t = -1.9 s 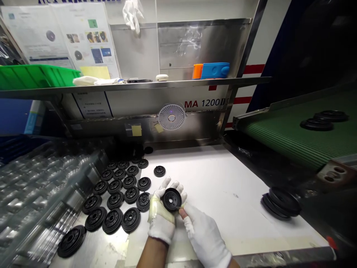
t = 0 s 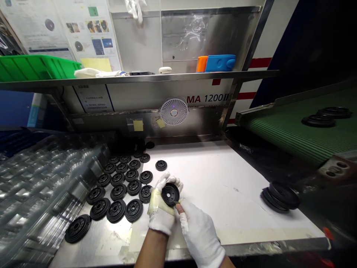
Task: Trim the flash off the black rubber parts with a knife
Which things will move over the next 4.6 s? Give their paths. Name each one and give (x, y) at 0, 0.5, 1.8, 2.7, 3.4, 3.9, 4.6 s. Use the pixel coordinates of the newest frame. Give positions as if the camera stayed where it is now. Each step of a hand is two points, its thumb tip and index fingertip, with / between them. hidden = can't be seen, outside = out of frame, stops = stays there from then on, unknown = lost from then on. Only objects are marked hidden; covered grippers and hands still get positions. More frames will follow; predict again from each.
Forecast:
small trimming knife: (177, 203) (177, 204) (180, 204) (176, 208) (209, 200) (190, 211) (236, 192)
left hand: (167, 179)/(167, 174) (166, 179)/(165, 176) (166, 183)/(167, 178) (168, 180)/(165, 180) (168, 182)/(170, 179) (172, 181)/(172, 180) (169, 179)/(172, 176)
right hand: (181, 205)/(180, 212) (180, 206)/(178, 214) (182, 208)/(180, 214) (181, 210)/(179, 217) (205, 212)/(206, 203) (192, 213)/(194, 221) (239, 204)/(236, 193)

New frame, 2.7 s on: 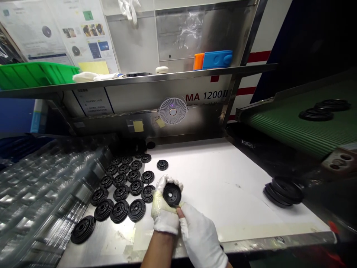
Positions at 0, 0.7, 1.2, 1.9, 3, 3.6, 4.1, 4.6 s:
small trimming knife: (178, 207) (210, 198) (192, 209) (238, 189) (314, 106) (243, 129) (194, 171) (186, 193)
black round rubber part: (172, 194) (173, 196) (176, 197) (177, 196) (158, 157) (152, 164) stops
black round rubber part: (316, 115) (316, 115) (316, 115) (316, 115) (329, 105) (248, 135) (167, 183) (170, 198)
left hand: (169, 179)/(166, 180) (169, 181)/(171, 178) (173, 180)/(173, 180) (170, 178)/(173, 175) (172, 170)/(176, 166) (189, 175)/(192, 168) (172, 174)/(174, 174) (172, 180)/(172, 182)
right hand: (183, 209)/(181, 216) (207, 209)/(208, 201) (194, 211)/(196, 219) (241, 201)/(238, 190) (309, 110)/(316, 109) (244, 134)/(242, 139) (198, 181)/(194, 182) (191, 196)/(188, 200)

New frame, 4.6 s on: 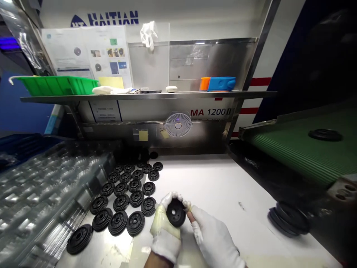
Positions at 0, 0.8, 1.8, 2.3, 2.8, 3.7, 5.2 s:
small trimming knife: (187, 209) (186, 216) (180, 218) (181, 219) (184, 217) (180, 219) (186, 219)
left hand: (174, 194)/(174, 196) (173, 194)/(172, 189) (170, 191)/(167, 189) (171, 192)/(169, 192) (171, 193)/(171, 191) (169, 191)/(168, 191) (173, 191)/(172, 191)
right hand: (192, 214)/(188, 218) (190, 219)/(187, 228) (183, 222)/(180, 229) (186, 226)/(181, 229) (189, 224)/(183, 224) (183, 225)/(179, 232) (190, 226)/(186, 229)

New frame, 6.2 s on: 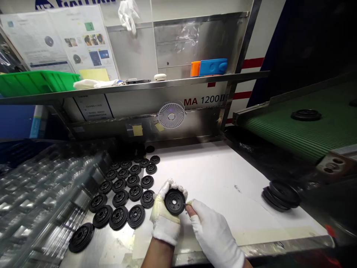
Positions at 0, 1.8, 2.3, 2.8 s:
small trimming knife: (187, 204) hidden hidden (213, 238)
black round rubber part: (175, 202) (194, 215) (188, 221) (187, 225)
left hand: (171, 182)/(170, 183) (182, 196)/(186, 185) (179, 193)/(191, 197) (178, 197)/(188, 206)

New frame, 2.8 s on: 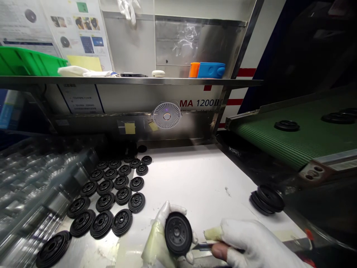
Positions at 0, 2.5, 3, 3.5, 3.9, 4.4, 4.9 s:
small trimming knife: (204, 246) (281, 115) (244, 153) (193, 182) (181, 208) (172, 213) (171, 213)
black round rubber part: (178, 233) hidden hidden (142, 154) stops
black round rubber part: (286, 125) (293, 118) (250, 161) (201, 188) (164, 209) stops
right hand: (211, 242)/(218, 251) (276, 121)/(281, 120) (244, 155)/(245, 157) (197, 190)/(194, 198) (185, 211)/(182, 215) (176, 217)/(176, 224) (174, 216)/(174, 224)

